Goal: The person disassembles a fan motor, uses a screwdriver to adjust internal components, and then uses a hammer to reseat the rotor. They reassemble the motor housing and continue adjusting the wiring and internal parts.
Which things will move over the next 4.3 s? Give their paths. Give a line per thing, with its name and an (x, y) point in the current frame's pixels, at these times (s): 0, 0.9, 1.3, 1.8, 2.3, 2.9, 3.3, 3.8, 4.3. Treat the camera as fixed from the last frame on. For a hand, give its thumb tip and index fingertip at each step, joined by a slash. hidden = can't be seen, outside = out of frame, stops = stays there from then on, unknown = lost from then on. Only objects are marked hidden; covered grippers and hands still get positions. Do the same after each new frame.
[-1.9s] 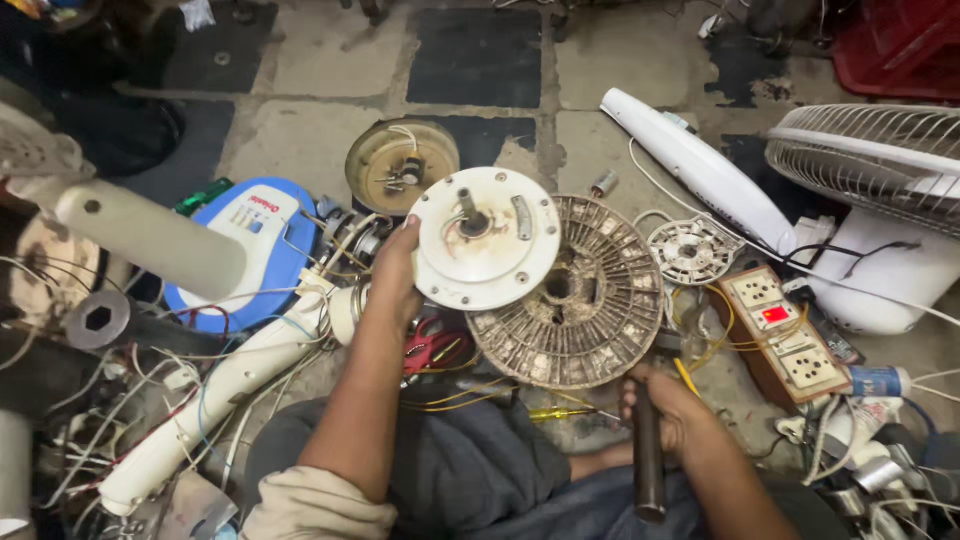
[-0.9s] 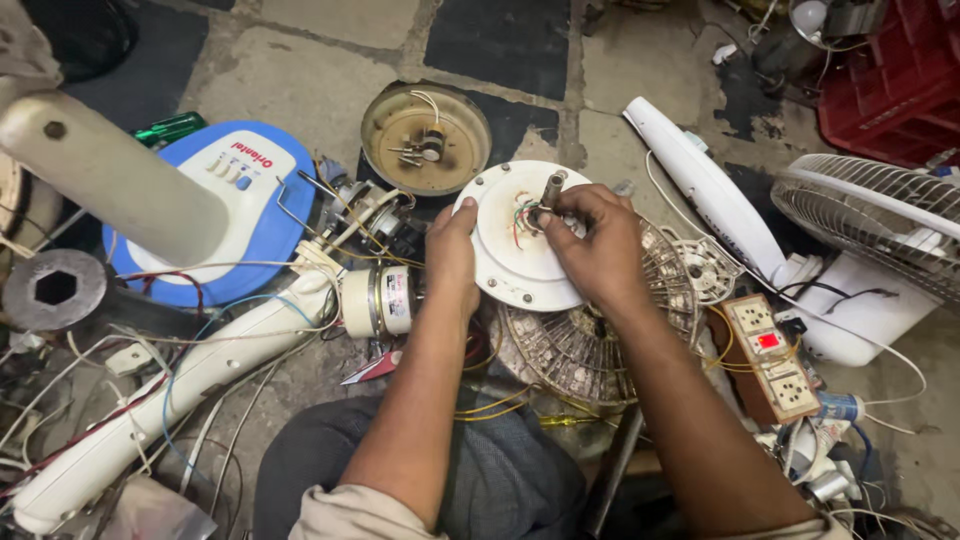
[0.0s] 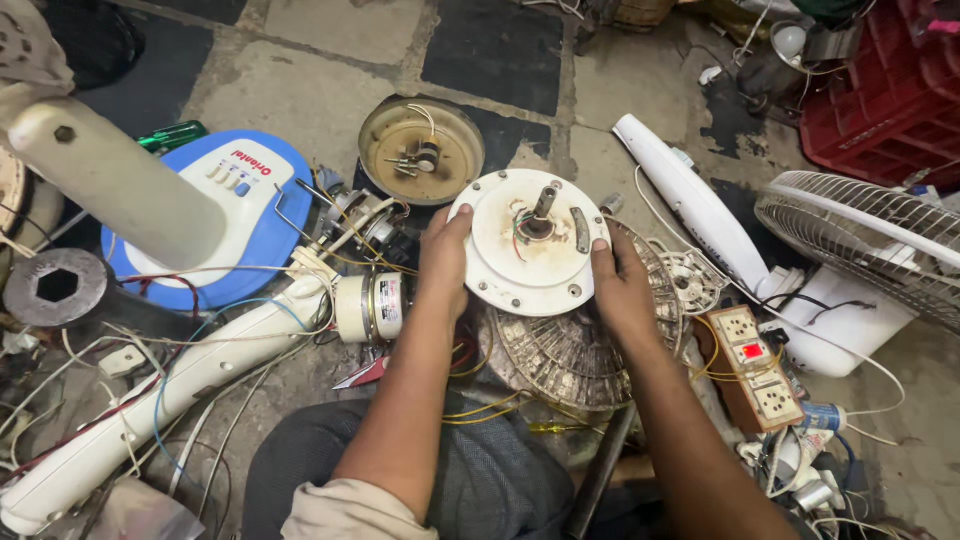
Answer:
white ceiling fan motor: (528, 243) (575, 251) (602, 270) (609, 273) (608, 278) (620, 277) (617, 283) (643, 311) (646, 315)
left hand: (464, 209)/(477, 206) (561, 233)/(557, 210) (592, 254)/(587, 225) (595, 260)/(597, 227) (599, 264)/(602, 231) (608, 273)/(610, 242) (622, 287)/(621, 244) (653, 336)/(633, 236) (657, 329)/(660, 239)
right hand: (596, 244)/(604, 223) (652, 264)/(648, 272) (648, 305)/(653, 293) (649, 326)/(656, 300) (656, 324)/(668, 343) (665, 341)/(682, 320) (669, 339)/(666, 355) (711, 337)/(683, 350) (715, 337)/(684, 343)

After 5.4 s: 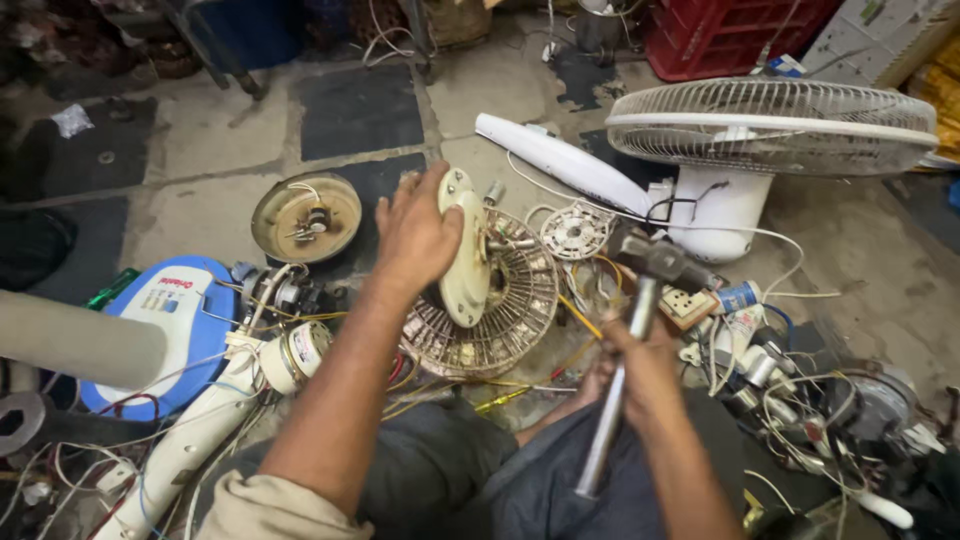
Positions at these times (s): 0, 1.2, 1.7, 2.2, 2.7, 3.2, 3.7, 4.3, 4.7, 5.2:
white ceiling fan motor: (461, 247) (431, 241) (431, 240) (437, 243) (439, 241) (434, 244) (421, 237) (419, 237) (430, 237) (415, 231)
metal-handled hammer: (627, 360) (562, 343) (570, 341) (570, 352) (571, 340) (564, 338) (557, 329) (547, 333) (560, 343) (550, 368)
left hand: (457, 208)/(440, 159) (431, 207)/(420, 163) (429, 203)/(417, 160) (432, 209)/(418, 162) (421, 208)/(405, 164) (424, 210)/(408, 162) (412, 206)/(392, 166) (413, 203)/(393, 157) (420, 202)/(409, 158) (409, 195)/(382, 153)
right hand: (602, 318)/(617, 320) (546, 323)/(559, 311) (547, 323)/(560, 305) (555, 325)/(566, 306) (555, 309)/(566, 295) (556, 304)/(567, 290) (553, 305)/(563, 285) (531, 304)/(540, 289) (541, 315)/(548, 317) (542, 333)/(543, 341)

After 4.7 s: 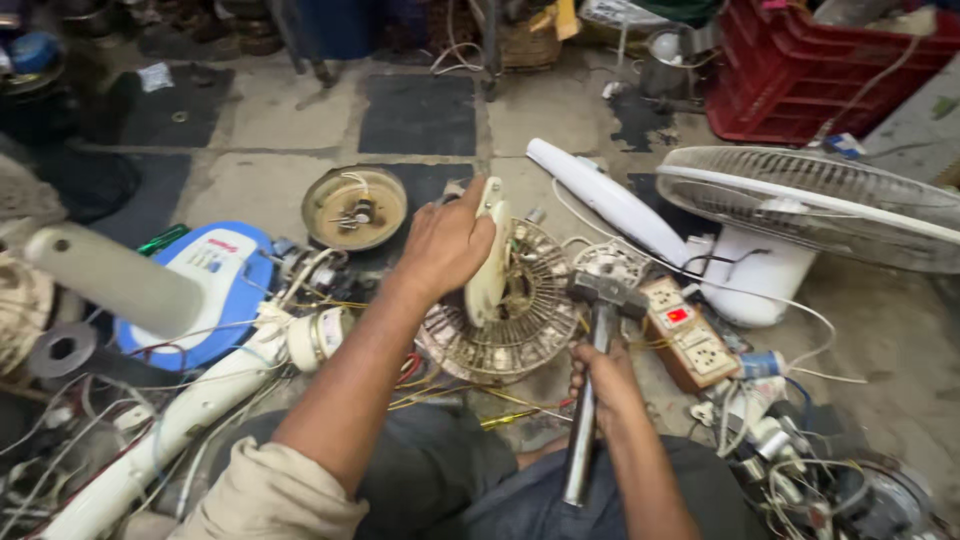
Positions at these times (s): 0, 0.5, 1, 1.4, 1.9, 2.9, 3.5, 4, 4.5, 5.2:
white ceiling fan motor: (485, 253) (471, 246) (469, 246) (456, 249) (474, 246) (489, 314) (487, 341) (489, 343) (493, 333) (508, 316)
metal-handled hammer: (591, 378) (570, 399) (554, 420) stops
left hand: (482, 219)/(477, 174) (473, 210)/(452, 166) (450, 203)/(432, 165) (404, 252)/(407, 221) (505, 308)/(480, 219) (481, 377)/(421, 293) (438, 413)/(391, 302) (474, 448)/(438, 359) (479, 418)/(445, 341) (491, 398)/(425, 305)
right hand: (574, 347)/(581, 349) (565, 362)/(565, 370) (522, 249)/(524, 244) (508, 227)/(487, 218) unknown

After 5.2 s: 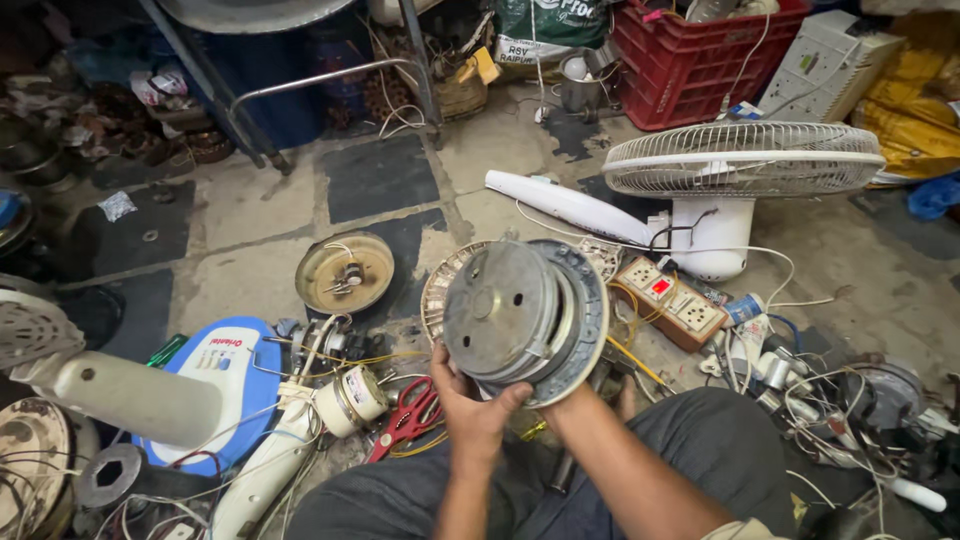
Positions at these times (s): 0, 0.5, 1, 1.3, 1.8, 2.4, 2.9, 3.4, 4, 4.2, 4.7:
white ceiling fan motor: (522, 318) (504, 317) (500, 303) (496, 301) (496, 305) (492, 301) stops
left hand: (527, 389)/(445, 330) (509, 370)/(433, 314) (495, 342)/(435, 301) (486, 335)/(434, 298) (495, 329)/(441, 299) (491, 324)/(432, 298) (495, 331)/(437, 312) (491, 330)/(432, 307) (494, 327)/(419, 295) (491, 326)/(417, 288) (483, 330)/(415, 283)

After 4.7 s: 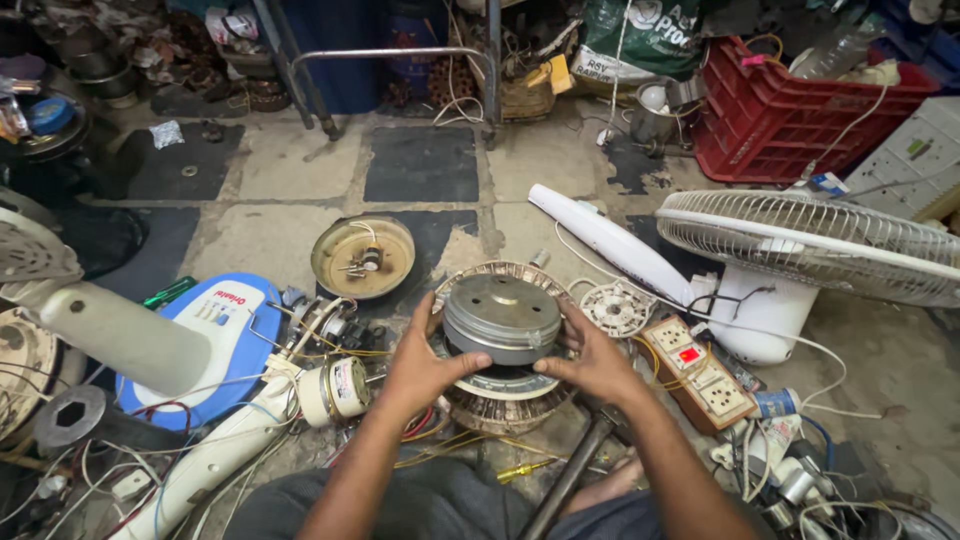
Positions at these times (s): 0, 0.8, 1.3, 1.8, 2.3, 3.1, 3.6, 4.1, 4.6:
white ceiling fan motor: (501, 327) (501, 323) (501, 323) (511, 321) (512, 326) (517, 284) (516, 288) (532, 283) (501, 333)
left hand: (489, 361)/(429, 292) (486, 355)/(436, 290) (489, 354)/(442, 300) (503, 346)/(452, 295) (500, 351)/(445, 290) (503, 260)/(460, 243) (483, 328)/(453, 238) (499, 251)/(482, 244) (437, 296)/(452, 311)
right hand: (540, 368)/(560, 299) (547, 351)/(558, 287) (549, 328)/(558, 285) (527, 352)/(559, 276) (542, 359)/(569, 283) (547, 323)/(573, 248) (544, 335)/(572, 250) (572, 265)/(577, 253) (544, 286)/(529, 310)

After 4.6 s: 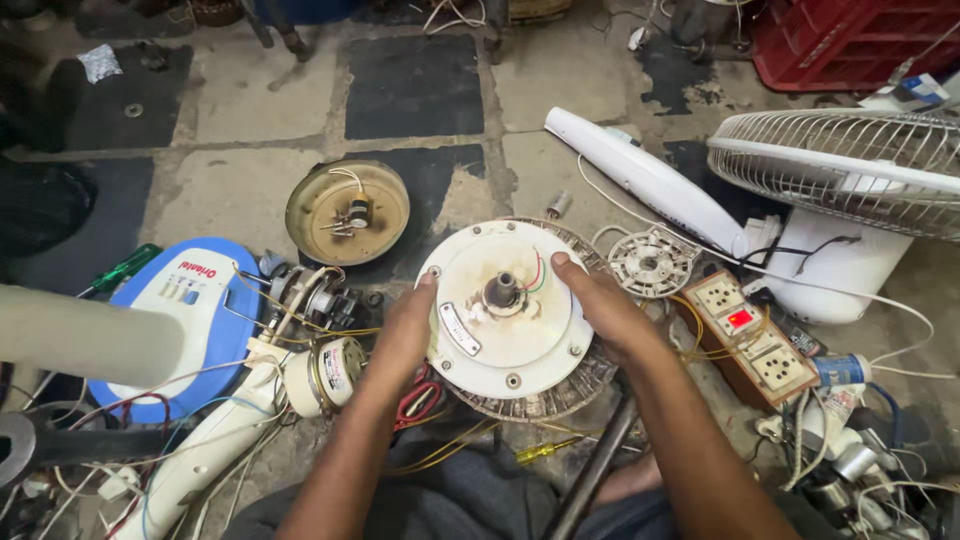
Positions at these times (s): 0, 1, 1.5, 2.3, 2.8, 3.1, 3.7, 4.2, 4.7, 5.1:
white ceiling fan motor: (507, 307) (500, 326) (499, 332) (504, 332) (479, 330) (478, 329) (473, 329) (466, 328) (464, 339) (464, 339)
small yellow screwdriver: (547, 449) (547, 449) (547, 449) (547, 449) (525, 456) (510, 462) (529, 311) (542, 292) (596, 327) (677, 361)
left hand: (427, 275)/(449, 286) (445, 306)/(428, 277) (488, 329)/(477, 298) (471, 345)/(457, 315) (375, 357)/(367, 342) (408, 342)/(385, 317) (411, 332)/(404, 317) (409, 331)/(398, 316) (427, 339)/(390, 304) (404, 300)/(405, 288)
right hand: (558, 258)/(540, 281) (594, 274)/(592, 260) (572, 291)/(568, 279) (711, 368)/(718, 359) (525, 472)/(519, 461) (530, 518)/(519, 488) (538, 305)/(547, 291) (554, 273)/(555, 271) (619, 366)/(624, 338) (704, 395)/(703, 376)

